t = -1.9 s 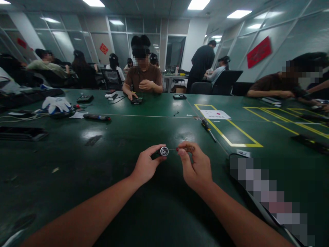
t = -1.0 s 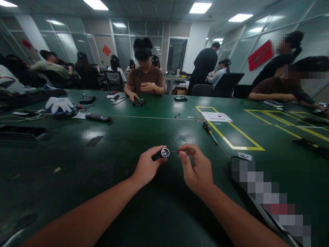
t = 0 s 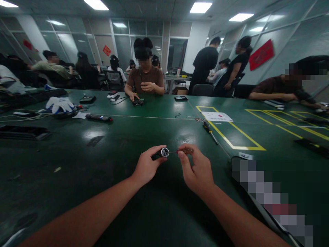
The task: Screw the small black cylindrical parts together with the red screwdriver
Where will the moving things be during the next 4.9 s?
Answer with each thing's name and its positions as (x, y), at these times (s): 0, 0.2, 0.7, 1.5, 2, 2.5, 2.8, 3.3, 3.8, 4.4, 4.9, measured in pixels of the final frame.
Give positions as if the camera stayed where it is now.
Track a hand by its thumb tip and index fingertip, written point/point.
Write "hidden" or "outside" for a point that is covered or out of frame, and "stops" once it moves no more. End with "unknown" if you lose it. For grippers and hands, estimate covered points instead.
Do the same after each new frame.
right hand: (181, 151)/(178, 149) (181, 152)/(179, 150) (181, 152)/(179, 149) (181, 152)/(179, 148) (181, 152)/(179, 150) (181, 152)/(179, 150) (180, 152)/(178, 150) (182, 152)/(179, 149) (181, 151)/(179, 149) (180, 151)/(178, 148) (183, 144)/(180, 146)

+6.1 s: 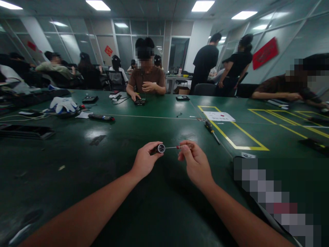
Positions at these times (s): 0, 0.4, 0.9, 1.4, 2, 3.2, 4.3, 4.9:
right hand: (183, 145)/(179, 144) (180, 148)/(176, 148) (191, 139)/(186, 144) (184, 144)/(181, 144) (181, 144)/(178, 145) (177, 149)/(174, 147) (181, 145)/(178, 144) (186, 141)/(181, 144)

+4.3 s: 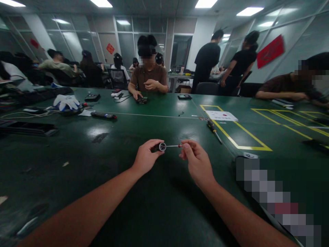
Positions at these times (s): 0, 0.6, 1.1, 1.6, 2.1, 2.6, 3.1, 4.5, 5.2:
right hand: (183, 144)/(180, 143) (188, 140)/(184, 143) (188, 141)/(184, 142) (185, 143)/(182, 142) (185, 143)/(183, 144) (191, 139)/(187, 142) (187, 142)/(183, 142) (180, 149)/(176, 146) (183, 147)/(180, 147)

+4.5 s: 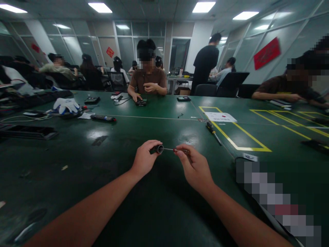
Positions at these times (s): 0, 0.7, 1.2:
small black cylinder with silver rim: (157, 149) (157, 148) (150, 139)
left hand: (159, 151)/(163, 144) (159, 151)/(161, 142) (152, 142)/(153, 132)
right hand: (179, 151)/(176, 148) (182, 148)/(179, 148) (186, 146)/(182, 145)

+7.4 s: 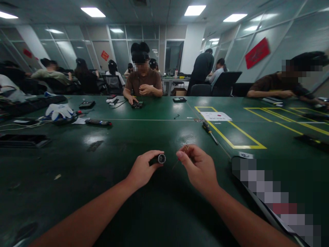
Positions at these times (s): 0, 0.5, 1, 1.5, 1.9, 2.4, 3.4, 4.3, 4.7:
small red screwdriver: (181, 154) (177, 154) stops
left hand: (162, 163)/(165, 153) (160, 161)/(164, 151) stops
right hand: (179, 151)/(179, 155) (179, 152)/(178, 148) (178, 152)/(175, 150) (175, 156)/(172, 153) (176, 153)/(174, 151) (179, 152)/(176, 150) (176, 155)/(173, 153) stops

